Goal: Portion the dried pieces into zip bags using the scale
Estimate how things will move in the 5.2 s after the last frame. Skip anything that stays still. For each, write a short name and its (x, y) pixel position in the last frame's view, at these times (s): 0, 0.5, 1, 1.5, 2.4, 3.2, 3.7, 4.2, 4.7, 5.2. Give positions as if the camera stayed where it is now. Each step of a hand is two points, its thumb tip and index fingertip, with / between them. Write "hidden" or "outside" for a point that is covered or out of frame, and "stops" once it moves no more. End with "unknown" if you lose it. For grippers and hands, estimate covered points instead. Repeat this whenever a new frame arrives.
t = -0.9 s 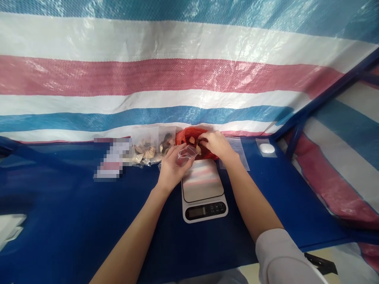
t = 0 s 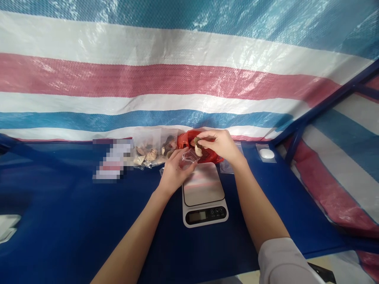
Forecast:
clear zip bag: (187, 159) (185, 160) (183, 161) (182, 159) (182, 160) (185, 163) (184, 167) (181, 162) (177, 160) (178, 161)
dried brown and cream pieces: (198, 148) (186, 153) hidden hidden hidden hidden hidden hidden hidden hidden
dried brown and cream pieces: hidden hidden hidden hidden hidden (194, 156) (187, 161) hidden hidden hidden
left hand: (195, 162)/(191, 148) (196, 160)/(191, 150) (196, 162)/(190, 148) (192, 160)/(185, 146) (191, 159)/(185, 146) (196, 165)/(191, 150) (197, 169)/(192, 151) (190, 163)/(184, 147) (187, 162)/(181, 146) (187, 163)/(181, 146)
right hand: (200, 141)/(195, 142) (192, 151)/(184, 154) (191, 157)/(183, 159) (202, 147)/(195, 145) (193, 144)/(194, 147) (198, 157)/(192, 154) (191, 164)/(183, 164) (195, 147)/(190, 146) (183, 149)/(181, 151) (186, 148)/(184, 150)

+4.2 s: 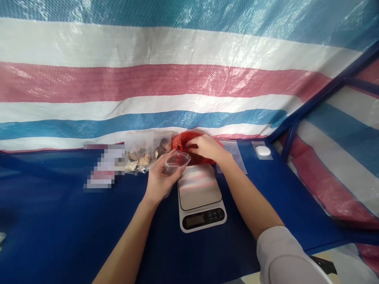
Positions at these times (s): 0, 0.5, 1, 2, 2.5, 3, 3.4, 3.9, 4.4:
clear zip bag: (175, 166) (171, 164) (171, 165) (173, 165) (176, 169) (176, 170) (177, 171) (183, 175) (178, 186)
dried brown and cream pieces: hidden hidden hidden (189, 147) (183, 162) hidden hidden hidden hidden
left hand: (185, 166)/(177, 150) (181, 166)/(174, 149) (181, 166)/(174, 149) (182, 166)/(176, 150) (189, 171)/(184, 152) (191, 173)/(181, 149) (191, 171)/(183, 149) (192, 179)/(182, 153) (179, 169)/(181, 159)
right hand: (190, 149)/(185, 148) (178, 151)/(176, 154) (181, 150)/(179, 153) (190, 148)/(184, 147) (188, 163)/(180, 166) (183, 167)/(176, 171) (182, 168)/(180, 171) (195, 171)/(191, 170) (188, 166)/(184, 168)

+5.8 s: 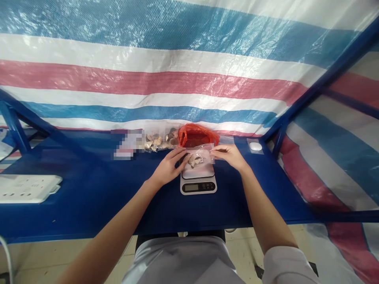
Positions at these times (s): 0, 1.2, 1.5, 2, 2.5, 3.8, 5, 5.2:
left hand: (188, 161)/(190, 153) (177, 168)/(176, 156) (177, 168)/(176, 156) (178, 168)/(177, 156) (178, 166)/(177, 156) (196, 151)/(197, 147) (197, 139)/(195, 143) (195, 140)/(194, 146)
right hand: (210, 154)/(210, 152) (220, 164)/(218, 156) (220, 164)/(218, 156) (221, 164)/(218, 156) (223, 161)/(219, 154) (213, 153)/(211, 150) (207, 141)/(205, 142) (209, 140)/(209, 143)

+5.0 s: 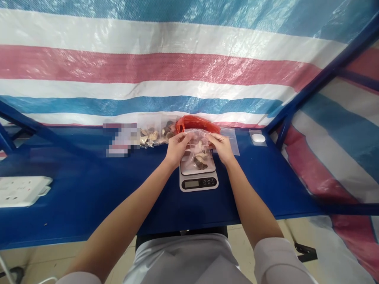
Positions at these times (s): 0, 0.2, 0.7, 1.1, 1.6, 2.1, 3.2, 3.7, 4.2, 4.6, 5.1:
clear zip bag: (197, 152) (198, 153) (197, 155) (197, 155) (197, 157) (198, 157) (200, 160) (199, 160) (199, 160) stops
left hand: (195, 133)/(194, 137) (193, 133)/(192, 140) (190, 135)/(190, 140) (189, 136)/(189, 141) (188, 138)/(187, 141) (188, 138)/(188, 142) (192, 141)/(190, 144) (191, 141)/(191, 144) (194, 142)/(194, 143) stops
right hand: (206, 135)/(204, 136) (209, 133)/(208, 136) (210, 135)/(209, 138) (206, 136)/(206, 139) (207, 137)/(207, 141) (205, 138)/(205, 140) (206, 139)/(206, 142) (203, 140)/(204, 143) (202, 142)/(202, 142) (201, 144)/(203, 145) (202, 144)/(203, 145)

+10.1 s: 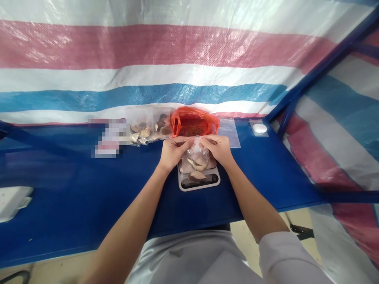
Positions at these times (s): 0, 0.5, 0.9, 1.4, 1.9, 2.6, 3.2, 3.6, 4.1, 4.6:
clear zip bag: (196, 160) (196, 158) (195, 156) (184, 143) (160, 119) (156, 118) (154, 116) (155, 119) (156, 119) (158, 122)
left hand: (194, 141)/(194, 139) (190, 138)/(191, 141) (190, 136)/(190, 140) (173, 121)/(179, 129) (136, 116)/(143, 118) (144, 135)/(147, 128) (141, 134)/(144, 127) (141, 132)/(143, 123) (141, 130)/(144, 121) (155, 148)/(158, 138)
right hand: (199, 140)/(198, 141) (202, 135)/(201, 139) (201, 135)/(199, 137) (190, 140)/(188, 138) (169, 116)/(168, 117) (168, 115)/(167, 102) (150, 124)/(149, 117) (145, 129)/(146, 120) (147, 130)/(145, 121) (202, 138)/(196, 132)

